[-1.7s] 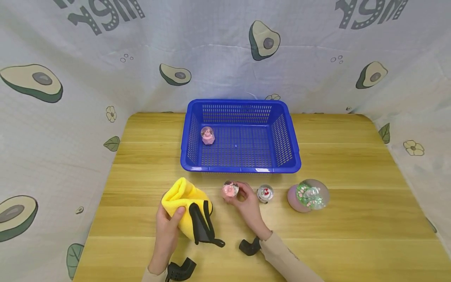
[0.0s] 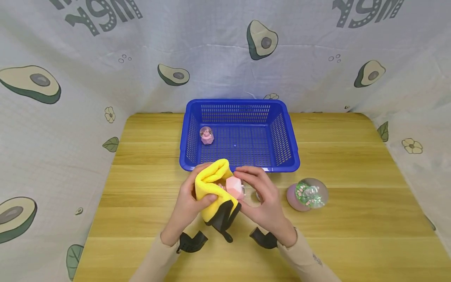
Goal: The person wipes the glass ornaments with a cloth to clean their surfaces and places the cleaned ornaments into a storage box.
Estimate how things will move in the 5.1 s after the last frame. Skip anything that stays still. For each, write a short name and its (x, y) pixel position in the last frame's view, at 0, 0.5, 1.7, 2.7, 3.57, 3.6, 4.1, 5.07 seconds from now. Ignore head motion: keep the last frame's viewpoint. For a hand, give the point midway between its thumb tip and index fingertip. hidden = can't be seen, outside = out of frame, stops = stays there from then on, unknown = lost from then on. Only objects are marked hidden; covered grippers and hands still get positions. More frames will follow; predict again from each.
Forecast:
yellow cloth with black trim: (216, 194) (223, 196) (215, 193) (218, 193) (225, 191) (226, 190) (222, 190) (209, 188)
small snow globe with pink base: (231, 187) (236, 186) (231, 181) (233, 181) (240, 186) (240, 186) (236, 183) (230, 196)
left hand: (225, 180) (233, 182) (225, 174) (226, 179) (236, 192) (237, 193) (233, 184) (218, 173)
right hand: (243, 187) (247, 186) (240, 183) (243, 184) (243, 183) (243, 183) (243, 183) (233, 199)

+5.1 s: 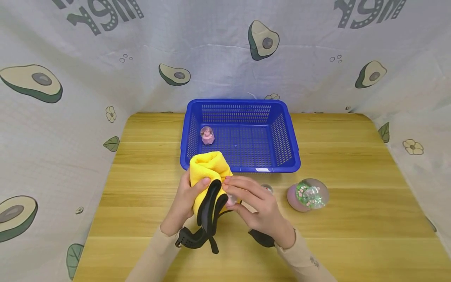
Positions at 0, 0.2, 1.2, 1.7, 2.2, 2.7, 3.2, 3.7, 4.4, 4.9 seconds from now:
yellow cloth with black trim: (210, 188) (214, 193) (226, 192) (214, 191) (215, 196) (219, 193) (220, 193) (218, 188) (213, 187) (214, 188)
small snow globe with pink base: (230, 197) (235, 190) (231, 186) (228, 184) (232, 189) (236, 187) (240, 186) (247, 180) (262, 177) (261, 176)
left hand: (219, 173) (226, 177) (235, 194) (224, 184) (229, 184) (226, 181) (228, 182) (223, 179) (216, 179) (218, 179)
right hand: (234, 199) (242, 195) (245, 189) (243, 183) (239, 190) (245, 190) (249, 186) (260, 178) (275, 171) (272, 172)

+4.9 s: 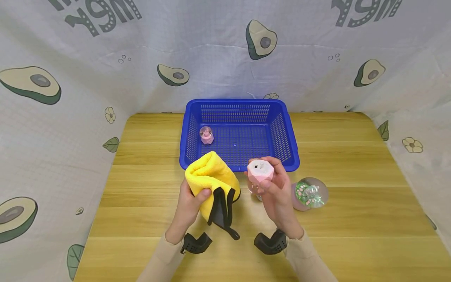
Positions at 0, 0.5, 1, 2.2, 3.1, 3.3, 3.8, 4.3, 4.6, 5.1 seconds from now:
yellow cloth with black trim: (213, 187) (213, 187) (215, 188) (216, 190) (230, 192) (228, 192) (219, 196) (215, 196) (217, 197) (226, 195)
small snow globe with pink base: (259, 175) (253, 177) (248, 178) (236, 184) (240, 188) (240, 186) (238, 186) (232, 197) (235, 193) (236, 182)
left hand: (216, 179) (217, 179) (219, 179) (222, 178) (242, 195) (241, 193) (231, 181) (219, 177) (224, 177) (240, 188)
right hand: (270, 171) (262, 173) (256, 178) (246, 186) (246, 182) (246, 183) (244, 185) (237, 200) (242, 195) (249, 178)

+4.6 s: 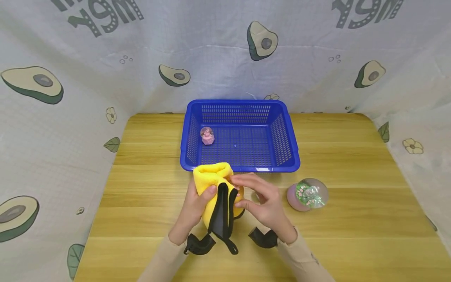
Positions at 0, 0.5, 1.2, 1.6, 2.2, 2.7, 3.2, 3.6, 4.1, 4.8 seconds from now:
yellow cloth with black trim: (218, 197) (227, 195) (229, 189) (223, 195) (218, 196) (225, 195) (226, 189) (231, 192) (226, 193) (222, 199)
small snow globe with pink base: (236, 193) (236, 182) (241, 184) (236, 182) (235, 190) (239, 185) (239, 185) (239, 185) (239, 185) (235, 189)
left hand: (225, 177) (240, 189) (241, 190) (236, 183) (227, 178) (238, 188) (247, 196) (245, 194) (239, 190) (233, 185)
right hand: (242, 195) (250, 179) (253, 179) (250, 181) (245, 195) (253, 186) (253, 179) (252, 183) (249, 182) (245, 191)

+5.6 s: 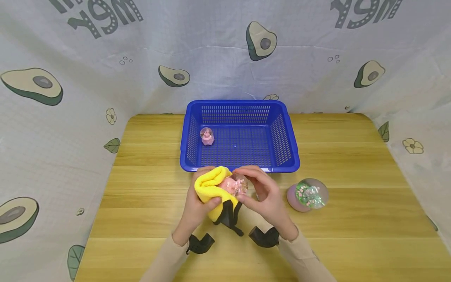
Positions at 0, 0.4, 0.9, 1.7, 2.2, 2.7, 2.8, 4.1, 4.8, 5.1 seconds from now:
yellow cloth with black trim: (217, 195) (209, 194) (195, 195) (192, 198) (191, 200) (192, 201) (191, 200) (194, 200) (196, 198) (196, 196)
small snow globe with pink base: (235, 186) (238, 176) (239, 154) (231, 130) (231, 124) (228, 126) (227, 129) (226, 134) stops
left hand: (224, 184) (214, 183) (196, 185) (194, 187) (194, 189) (195, 189) (195, 189) (198, 189) (199, 187) (200, 186)
right hand: (246, 185) (248, 174) (248, 148) (240, 121) (239, 115) (235, 119) (234, 122) (237, 122) (256, 116) (262, 129)

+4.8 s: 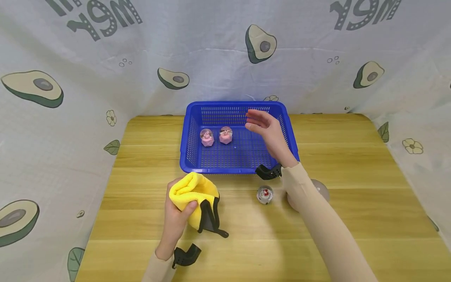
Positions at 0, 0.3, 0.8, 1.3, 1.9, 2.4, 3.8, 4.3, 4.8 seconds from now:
yellow cloth with black trim: (196, 201) (196, 199) (197, 199) (200, 199) (200, 200) (200, 200) (213, 200) (221, 201) (220, 201)
white-based snow globe with red figure: (265, 194) (265, 194) (265, 194) (265, 194) (265, 194) (265, 195) (255, 191) (247, 192) (240, 194)
left hand: (200, 190) (200, 189) (202, 189) (204, 189) (204, 189) (205, 189) (218, 190) (227, 191) (229, 190)
right hand: (256, 118) (262, 131) (282, 159) (288, 181) (278, 197) (275, 198) (265, 196) (258, 194) (252, 193)

